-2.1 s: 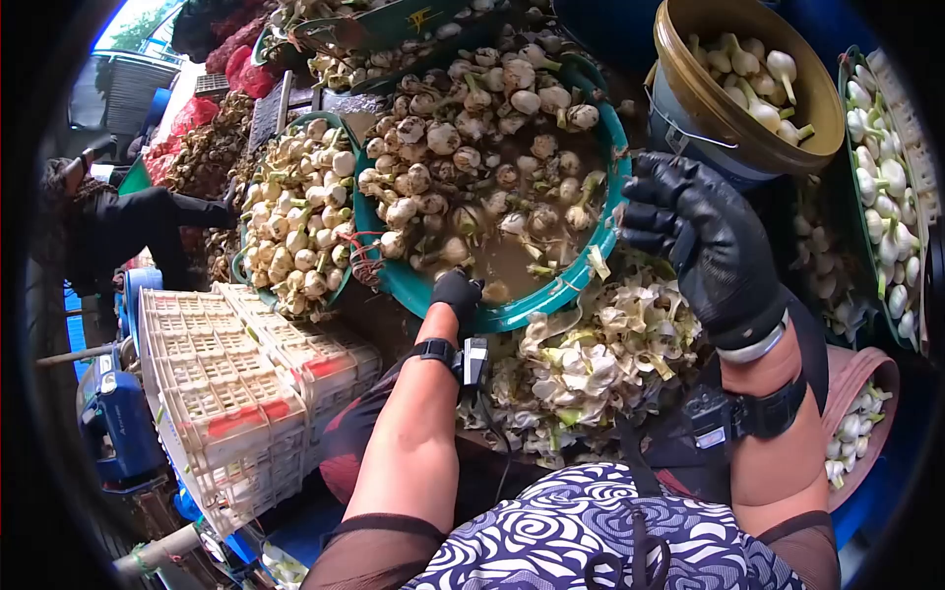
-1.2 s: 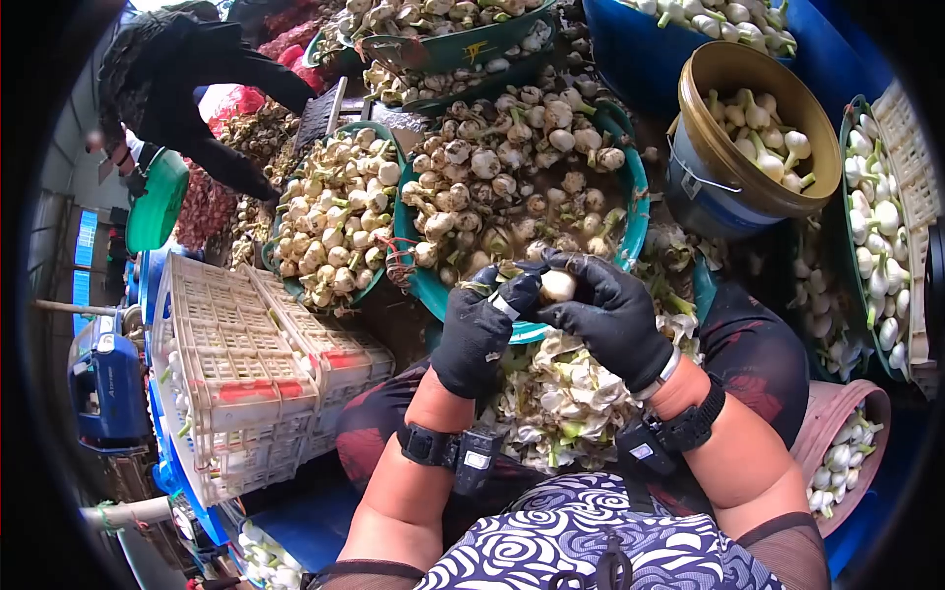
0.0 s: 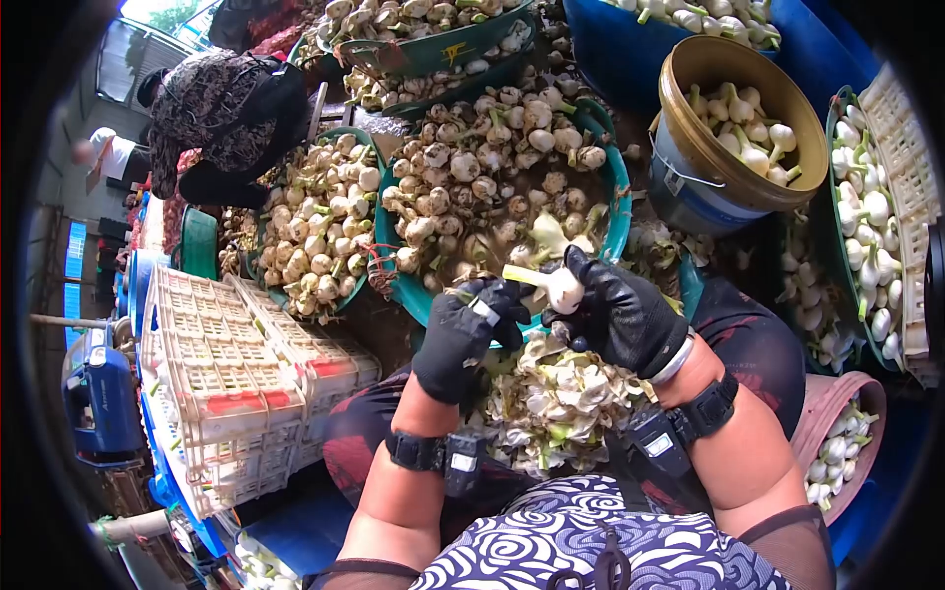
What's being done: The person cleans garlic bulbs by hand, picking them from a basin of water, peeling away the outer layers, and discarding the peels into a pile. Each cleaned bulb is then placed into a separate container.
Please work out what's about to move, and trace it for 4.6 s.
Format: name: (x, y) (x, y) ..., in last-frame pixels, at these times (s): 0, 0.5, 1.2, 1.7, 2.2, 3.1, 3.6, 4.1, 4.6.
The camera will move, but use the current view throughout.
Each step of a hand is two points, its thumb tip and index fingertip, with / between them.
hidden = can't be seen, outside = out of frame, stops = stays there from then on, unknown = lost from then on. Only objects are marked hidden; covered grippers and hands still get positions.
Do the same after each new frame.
small garlic bulb with green stem: (561, 289) (521, 280) hidden hidden hidden hidden hidden hidden hidden
garlic bulb with long green stem: hidden hidden hidden hidden (551, 294) (549, 291) (549, 292) (545, 325) (571, 272)
left hand: (508, 292)/(522, 285) (490, 277)/(491, 256) (514, 217)/(520, 209) (500, 299)/(493, 287) (527, 289)/(539, 281) (516, 306)/(526, 288) (514, 297)/(520, 267) (507, 307)/(510, 279) (530, 336)/(536, 322)
right hand: (584, 255)/(551, 274) (541, 384)/(540, 371) (582, 355)/(581, 348) (592, 337)/(596, 297) (541, 332)/(549, 260) (540, 323)/(549, 257) (565, 279)/(538, 272) (564, 291)/(527, 315) (584, 273)/(563, 236)

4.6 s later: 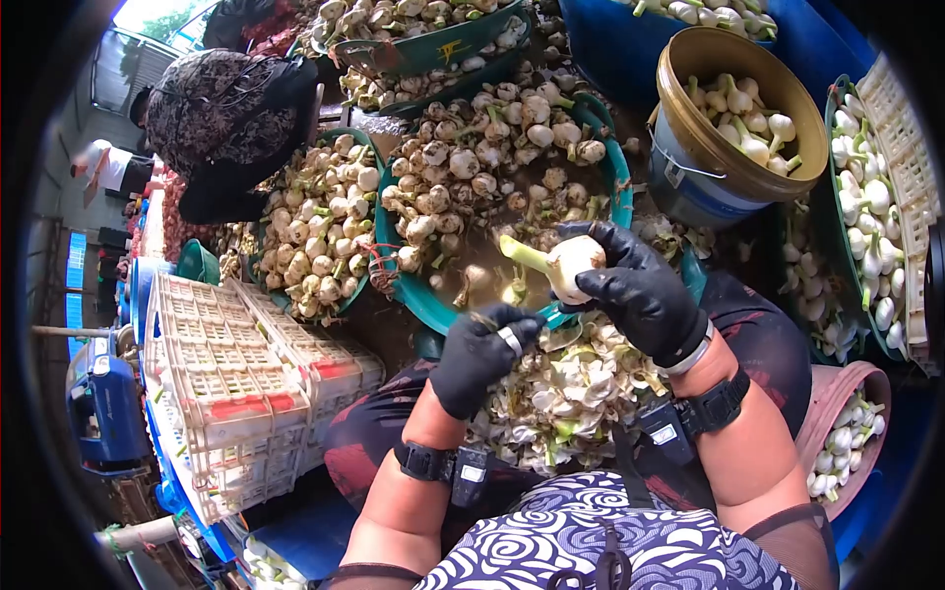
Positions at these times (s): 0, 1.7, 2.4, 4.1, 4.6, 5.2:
garlic bulb with long green stem: (574, 267) (548, 356) (490, 278) (558, 211) hidden hidden
left hand: (534, 333)/(540, 318) (528, 313)/(531, 276) (475, 279)/(473, 255) (532, 216)/(539, 190) (530, 265)/(528, 260) (524, 265)/(528, 250)
right hand: (588, 267)/(565, 231) (552, 320)/(523, 318) (556, 377)/(549, 353) (590, 280)/(608, 283) (696, 191)/(693, 186) (608, 263)/(607, 219)

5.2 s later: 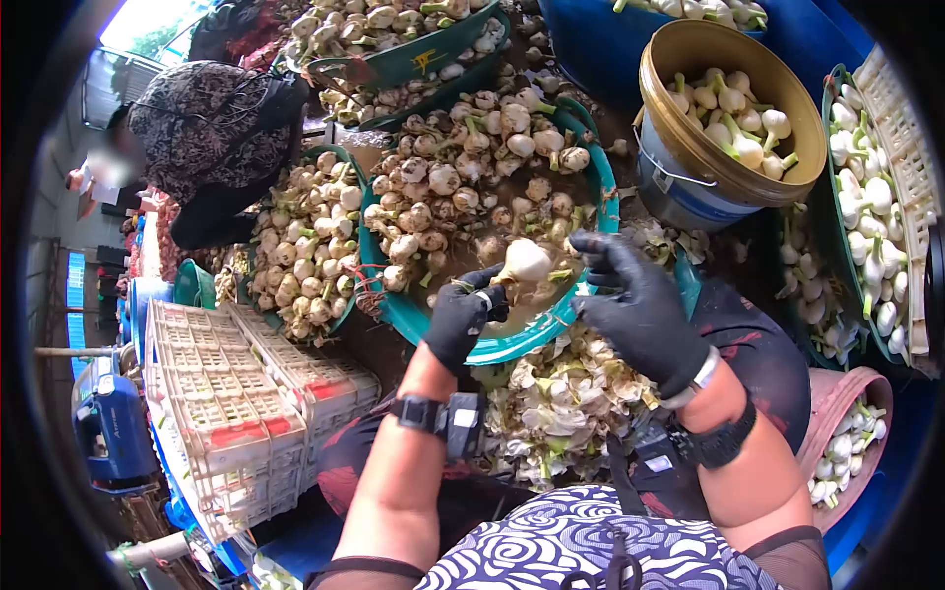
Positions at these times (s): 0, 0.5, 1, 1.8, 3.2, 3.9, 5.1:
garlic bulb with green stem: (526, 263) (528, 297) (532, 293) (543, 329) (741, 121) (706, 113) (706, 113)
large round garlic bulb: hidden hidden hidden hidden (521, 331) hidden (535, 300)
left hand: (501, 291)/(506, 274) (484, 306)/(491, 297) (488, 318)/(486, 299) (488, 341)/(492, 302) (522, 260)/(519, 227) (480, 289)/(486, 283) (493, 260)/(547, 262)
right hand: (581, 297)/(580, 247) (516, 350)/(518, 270) (512, 342)/(524, 267) (543, 312)/(516, 330) (614, 271)/(612, 270) (574, 290)/(576, 285) (565, 291)/(559, 254)

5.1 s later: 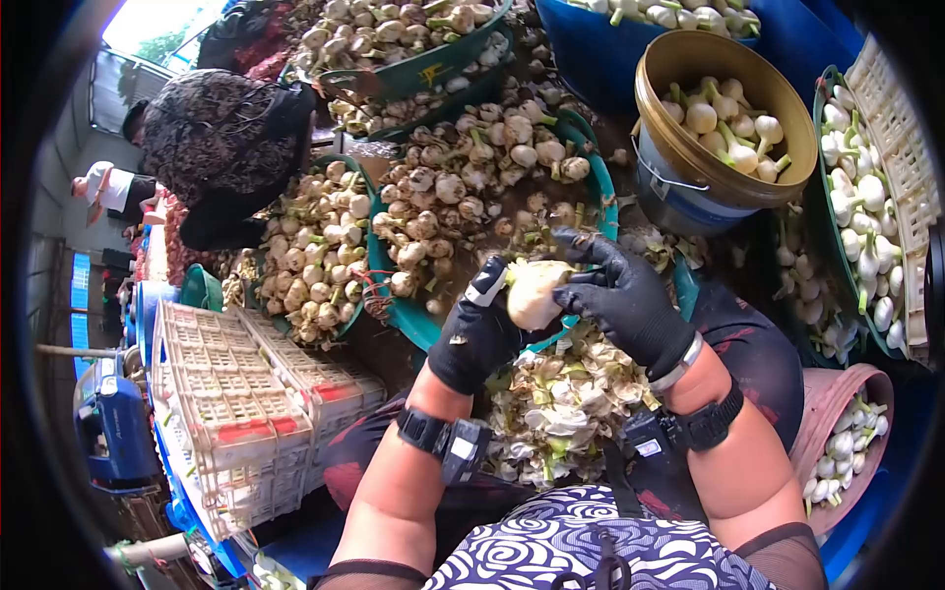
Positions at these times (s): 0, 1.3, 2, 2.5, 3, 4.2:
large round garlic bulb: (534, 294) (476, 320) (484, 327) (479, 322) (484, 328) (471, 320)
left hand: (496, 260)/(547, 262) (496, 337)/(489, 285) (515, 349)/(495, 292) (509, 347)/(485, 284) (520, 350)/(498, 283) (481, 341)/(476, 270)
right hand: (563, 287)/(557, 253) (541, 331)/(556, 317) (520, 329)/(526, 319) (543, 306)/(540, 299) (521, 332)/(526, 320) (559, 293)/(564, 297)

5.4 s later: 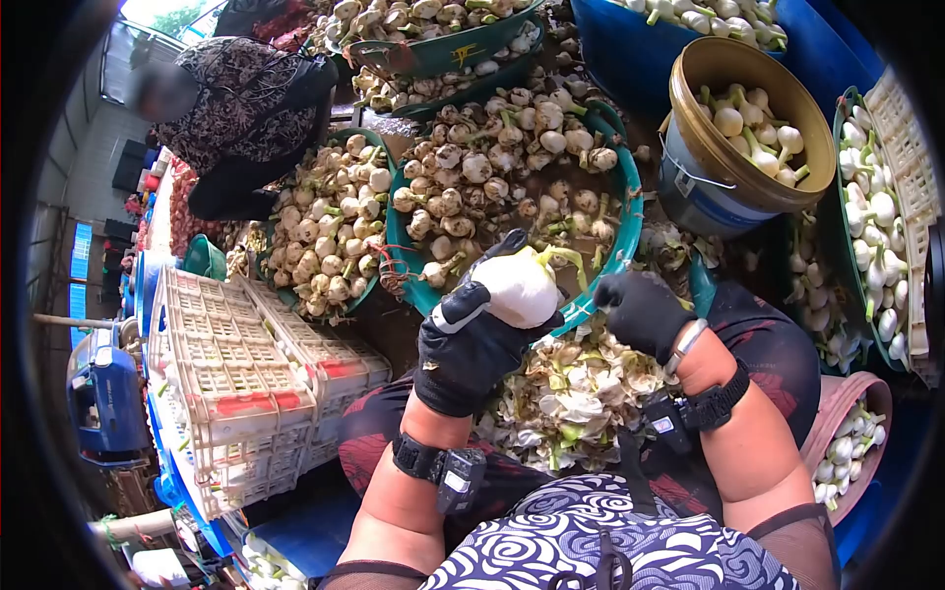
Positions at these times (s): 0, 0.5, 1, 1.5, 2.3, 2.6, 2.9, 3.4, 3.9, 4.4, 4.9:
large round garlic bulb: (518, 289) (545, 277) (552, 283) (569, 297) (572, 297) (572, 299) (576, 311) (573, 298) (565, 292) (566, 268) (598, 255)
left hand: (481, 284)/(514, 248) (550, 298)/(548, 246) (588, 322)/(547, 240) (602, 338)/(568, 243) (601, 340)/(573, 248) (600, 339)/(572, 252) (598, 359)/(581, 257) (606, 338)/(584, 256) (573, 298)/(589, 272) (535, 261)/(566, 241) (563, 248)/(596, 232)
right hand: (609, 309)/(602, 298) (587, 302)/(588, 273) (586, 296)/(595, 288) (627, 265)/(617, 267) (599, 308)/(591, 277) (601, 303)/(599, 289) (606, 289)/(610, 289) (592, 297)/(604, 289) (625, 265)/(626, 254) (611, 319)/(605, 295) (663, 252)/(668, 236)

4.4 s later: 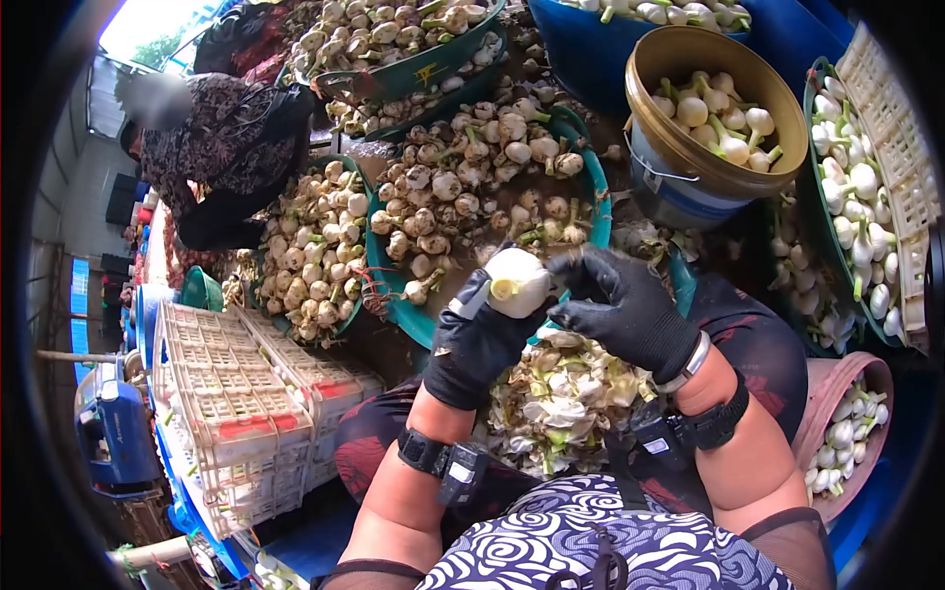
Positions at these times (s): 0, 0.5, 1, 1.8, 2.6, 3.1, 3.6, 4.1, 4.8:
large round garlic bulb: (517, 282) (544, 267) (543, 265) (684, 70) hidden hidden hidden hidden hidden
garlic bulb with thick green stem: hidden hidden hidden hidden (515, 309) (526, 283) (507, 283) (507, 286) (531, 302)
left hand: (484, 278)/(517, 255) (505, 264)/(543, 244) (504, 262)/(537, 245) (561, 78)/(603, 59) (525, 326)/(517, 304) (506, 316)/(462, 236) (471, 283)/(482, 274) (477, 296)/(486, 285) (498, 311)/(500, 294)
right hand: (562, 328)/(556, 304) (604, 259)/(609, 242) (629, 233)/(627, 241) (610, 328)/(615, 320) (594, 266)/(597, 248) (517, 312)/(517, 266) (501, 329)/(500, 246) (504, 326)/(502, 246) (550, 257)/(511, 299)

